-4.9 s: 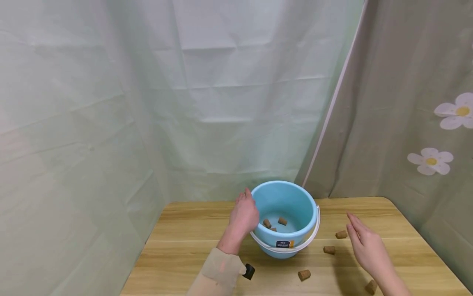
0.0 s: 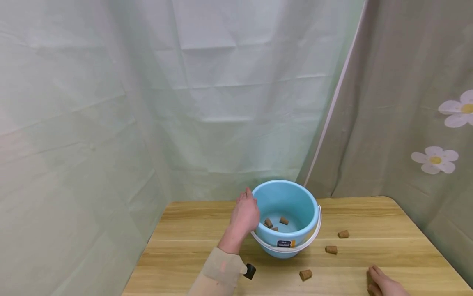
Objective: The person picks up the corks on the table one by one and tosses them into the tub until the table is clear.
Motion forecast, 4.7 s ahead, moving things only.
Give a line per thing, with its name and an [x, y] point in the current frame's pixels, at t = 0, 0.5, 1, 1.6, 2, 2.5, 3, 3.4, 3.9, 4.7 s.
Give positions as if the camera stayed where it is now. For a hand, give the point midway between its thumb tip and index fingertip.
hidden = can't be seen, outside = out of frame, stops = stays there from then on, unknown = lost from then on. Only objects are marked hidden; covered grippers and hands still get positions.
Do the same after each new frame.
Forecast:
brown cork: hidden hidden hidden [367, 266] [362, 259] [356, 247] [348, 237] [344, 232] [339, 224] [326, 215]

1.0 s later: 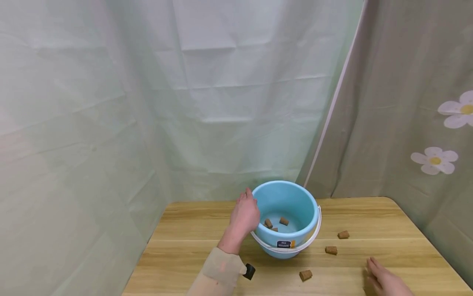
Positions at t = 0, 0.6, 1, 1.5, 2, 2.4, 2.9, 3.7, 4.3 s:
brown cork: hidden [367, 266] [362, 259] [356, 247] [347, 237] [343, 232] [338, 224] [325, 216] [313, 212]

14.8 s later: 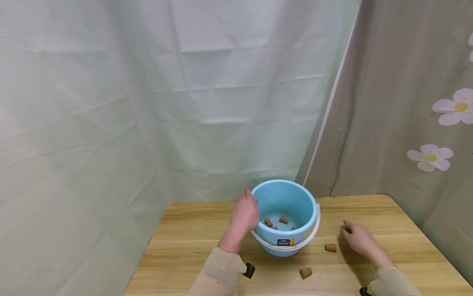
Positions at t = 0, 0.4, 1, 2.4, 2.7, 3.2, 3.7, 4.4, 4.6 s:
brown cork: [347, 229] [344, 224] [341, 221] [329, 210] [328, 208] [331, 206] [323, 206] [310, 206] [307, 206]
right hand: [336, 225] [331, 220] [327, 217] [316, 207] [316, 204] [318, 201] [311, 202] [299, 203] [297, 203]

